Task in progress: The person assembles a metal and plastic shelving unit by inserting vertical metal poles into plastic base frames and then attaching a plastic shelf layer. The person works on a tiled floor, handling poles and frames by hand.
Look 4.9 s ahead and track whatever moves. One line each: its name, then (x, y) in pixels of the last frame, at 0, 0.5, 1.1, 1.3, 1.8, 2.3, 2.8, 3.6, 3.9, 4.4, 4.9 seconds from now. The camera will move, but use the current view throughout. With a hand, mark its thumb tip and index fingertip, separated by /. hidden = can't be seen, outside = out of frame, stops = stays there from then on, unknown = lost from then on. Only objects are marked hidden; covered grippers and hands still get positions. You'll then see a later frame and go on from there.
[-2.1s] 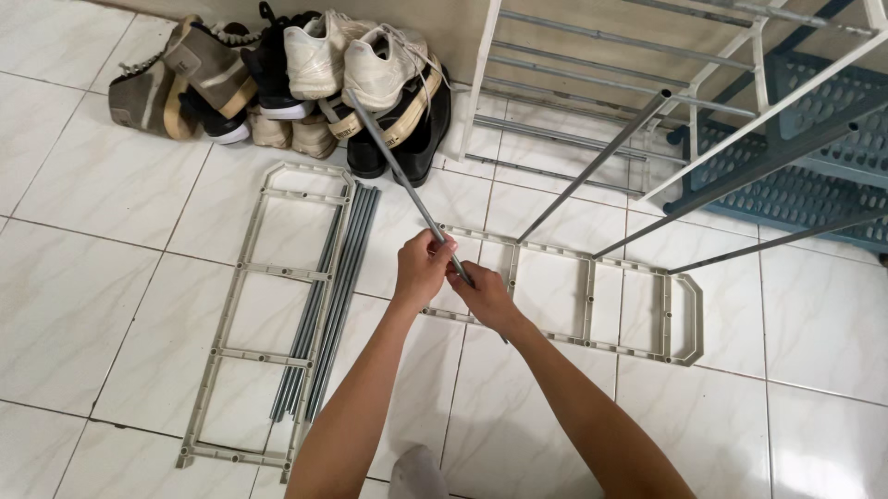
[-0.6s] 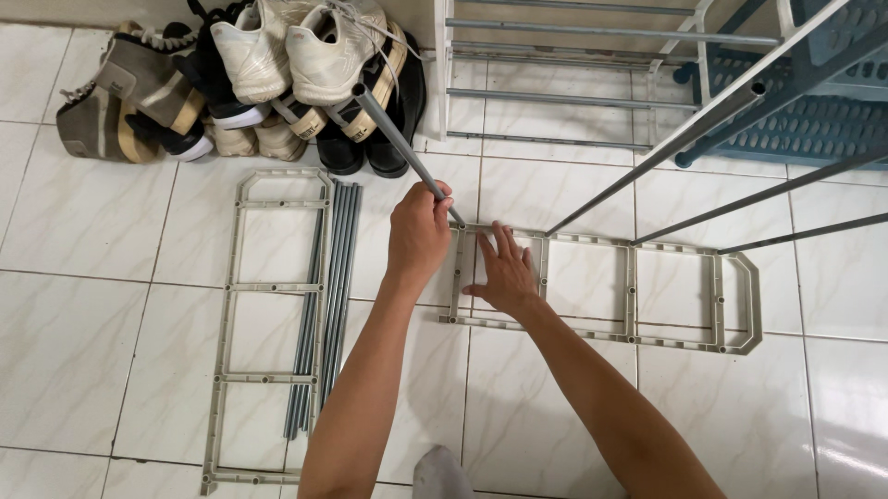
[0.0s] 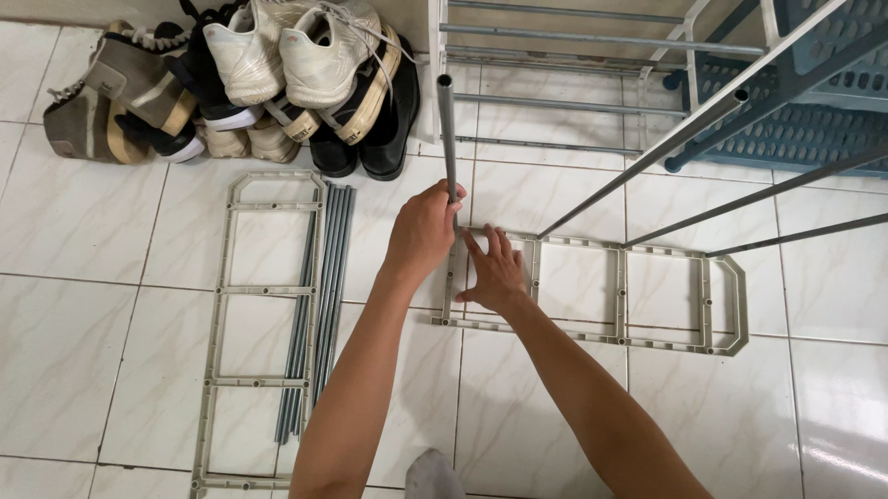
gray metal pole: (450, 152) (476, 148) (475, 139) (476, 134) (471, 158) (472, 153) (472, 157) (486, 130) stops
gray metal pole: hidden hidden hidden hidden hidden hidden hidden hidden hidden (328, 318) (378, 297)
left hand: (458, 201)/(458, 196) (468, 199)/(467, 195) (464, 201)/(468, 185) (462, 194)/(469, 180) (461, 203)/(462, 196) (462, 203)/(466, 201) (455, 210)/(460, 203) (432, 259)/(409, 234) (357, 318)/(339, 300) (350, 329)/(335, 314) (375, 284)/(364, 275)
right hand: (458, 305)/(464, 230) (459, 305)/(463, 230) (458, 304)/(462, 232) (459, 301)/(461, 234) (462, 284)/(461, 240) (465, 283)/(460, 242) (467, 282)/(460, 240) (451, 287)/(450, 239) (409, 330)/(403, 289) (395, 338)/(385, 300) (396, 330)/(397, 313)

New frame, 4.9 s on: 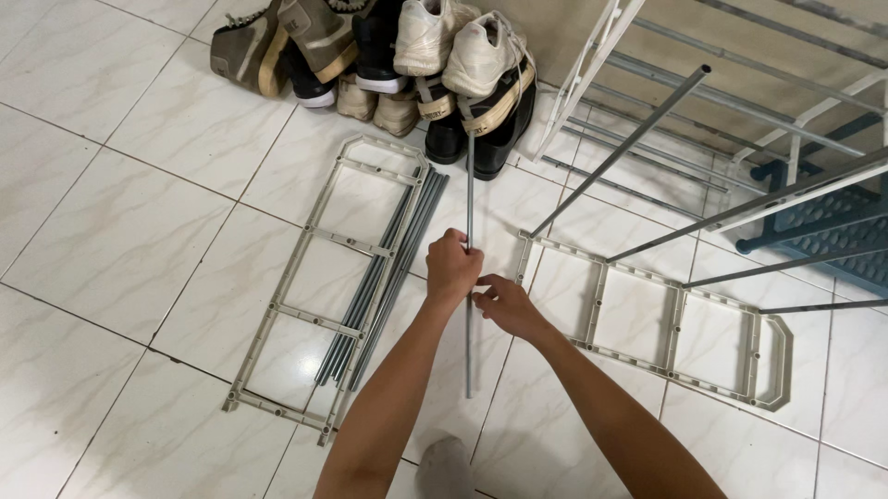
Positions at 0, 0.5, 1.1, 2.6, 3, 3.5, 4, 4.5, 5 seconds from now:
gray metal pole: (469, 263) (572, 221) (642, 165) (621, 214) (621, 207) (637, 193) (648, 191) (655, 190) (639, 193)
left hand: (472, 250)/(463, 241) (589, 261)/(580, 256) (609, 233)/(604, 229) (590, 245)/(591, 239) (590, 238)/(592, 232) (593, 232)/(597, 226) (603, 232)/(592, 226) (601, 232)/(603, 228) (600, 232)/(592, 229)
right hand: (476, 296)/(476, 284) (573, 298)/(567, 287) (613, 329)/(608, 283) (582, 325)/(549, 291) (571, 316)/(553, 291) (574, 297)/(562, 263) stops

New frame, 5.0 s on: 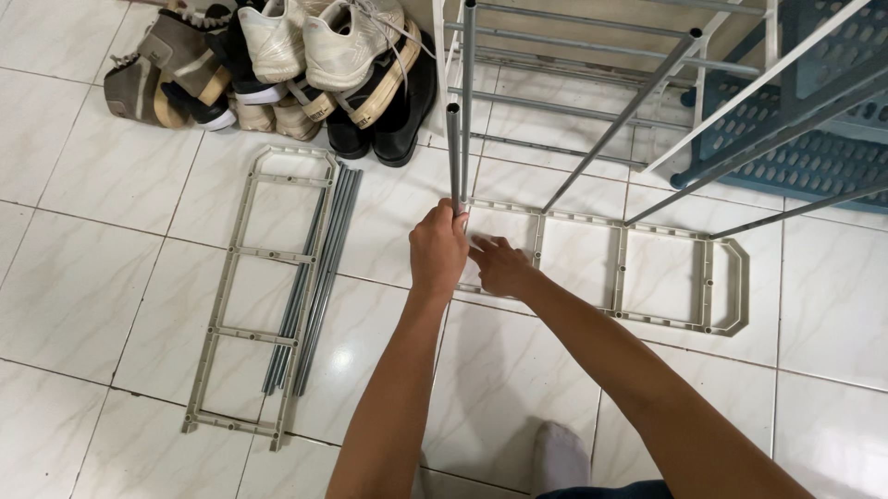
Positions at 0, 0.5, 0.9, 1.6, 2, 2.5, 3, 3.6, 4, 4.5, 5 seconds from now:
gray metal pole: hidden hidden hidden hidden (306, 291) (311, 300) (349, 267) (478, 195) (621, 203) (694, 183) (667, 181)
left hand: (465, 212)/(457, 210) (465, 221)/(462, 215) (466, 218)/(461, 211) (451, 234)/(438, 217) (366, 272)/(355, 258) (337, 292)/(328, 273) (357, 244)/(353, 244) (480, 233)/(478, 225) (582, 235)/(583, 218) (534, 295)/(519, 252) (538, 301)/(523, 260)
right hand: (483, 276)/(464, 246) (468, 262)/(463, 241) (471, 252)/(469, 250) (456, 282)/(459, 270) (397, 272)/(395, 252) (398, 273)/(398, 259) (386, 279)/(384, 272) (490, 277)/(476, 255) (572, 255)/(567, 253) (586, 239)/(584, 237) (575, 238)/(569, 236)

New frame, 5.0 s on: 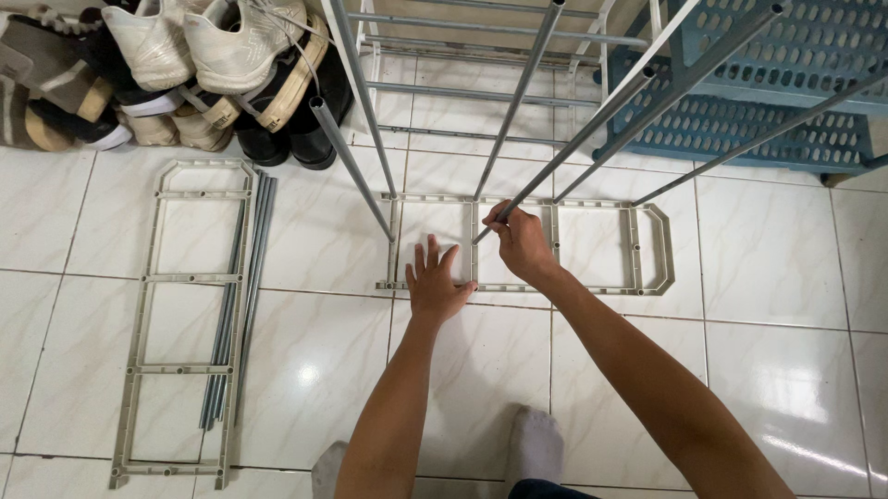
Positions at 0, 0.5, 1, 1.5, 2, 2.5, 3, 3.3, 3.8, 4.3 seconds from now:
gray metal pole: (563, 157) (523, 159) (527, 174) (533, 170) (513, 172) (516, 189) stops
gray metal pole: hidden hidden hidden hidden hidden hidden hidden (235, 311) (247, 312) (296, 297)
left hand: (474, 287)/(455, 248) (475, 284)/(455, 247) (475, 284)/(455, 244) (472, 284)/(454, 246) (473, 284)/(454, 245) (466, 283)/(451, 249) (377, 275)/(376, 264) (300, 303)/(275, 282) (281, 309)/(267, 293) (301, 285)/(290, 280)
right hand: (497, 221)/(491, 220) (486, 221)/(481, 220) (485, 221)/(482, 221) (487, 222)/(483, 219) (483, 230)/(479, 225) (476, 239)/(498, 225) (394, 280)/(391, 268) (334, 303)/(327, 273) (332, 302)/(324, 274) (335, 299)/(331, 283)

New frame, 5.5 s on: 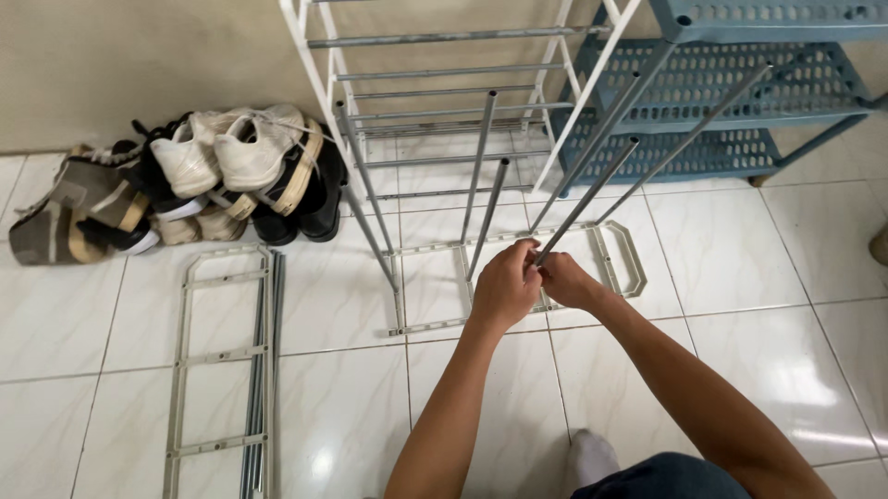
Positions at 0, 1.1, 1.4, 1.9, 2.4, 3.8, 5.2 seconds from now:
gray metal pole: (579, 209) (644, 186) (619, 177) (606, 168) (613, 183) (614, 170) (618, 194)
left hand: (532, 266)/(536, 245) (522, 303)/(499, 273) (520, 300)/(499, 272) (521, 300)/(499, 273) (523, 300)/(500, 273) (521, 299)/(499, 272) (344, 317)/(339, 309)
right hand: (539, 274)/(535, 274) (571, 234)/(565, 235) (568, 233)/(559, 233) (561, 230)/(552, 231) (562, 236)/(554, 238) (558, 234)/(555, 230) (377, 330)/(369, 306)

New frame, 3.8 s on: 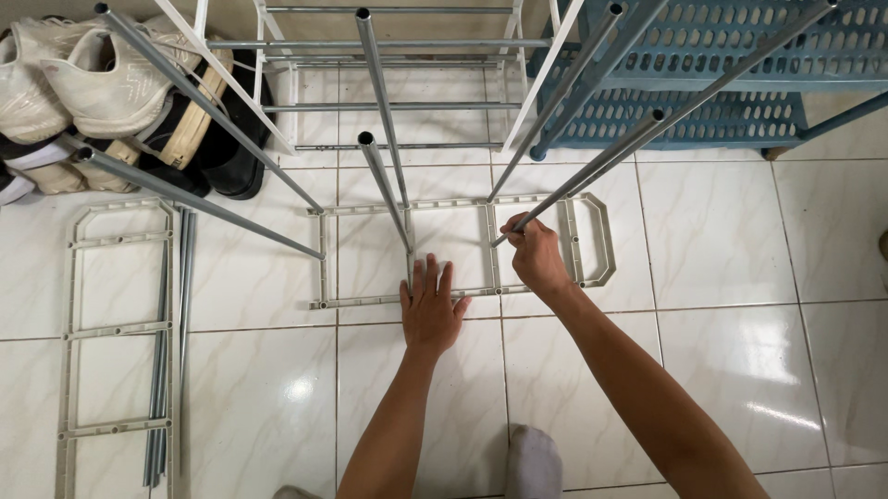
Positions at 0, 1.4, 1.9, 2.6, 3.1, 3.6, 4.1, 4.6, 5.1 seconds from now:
gray metal pole: (576, 180) (570, 221) stops
gray metal pole: hidden hidden (170, 351) (187, 352) (234, 345) (310, 313) (507, 239) (722, 188) (710, 204)
left hand: (468, 297)/(447, 264) (245, 324)/(242, 311) (224, 332)/(208, 313) (218, 332)/(203, 319) (221, 308)/(206, 303) (256, 302)/(253, 305) (512, 294)/(502, 277) (550, 284)/(548, 269) (523, 305)/(507, 268)
right hand: (514, 229)/(511, 224) (283, 343)/(277, 310) (239, 338)/(228, 309) (247, 327)/(232, 300) (251, 340)/(257, 323) (374, 332)/(371, 323) (505, 309)/(503, 307) (610, 253)/(603, 247) (614, 241)/(607, 239)

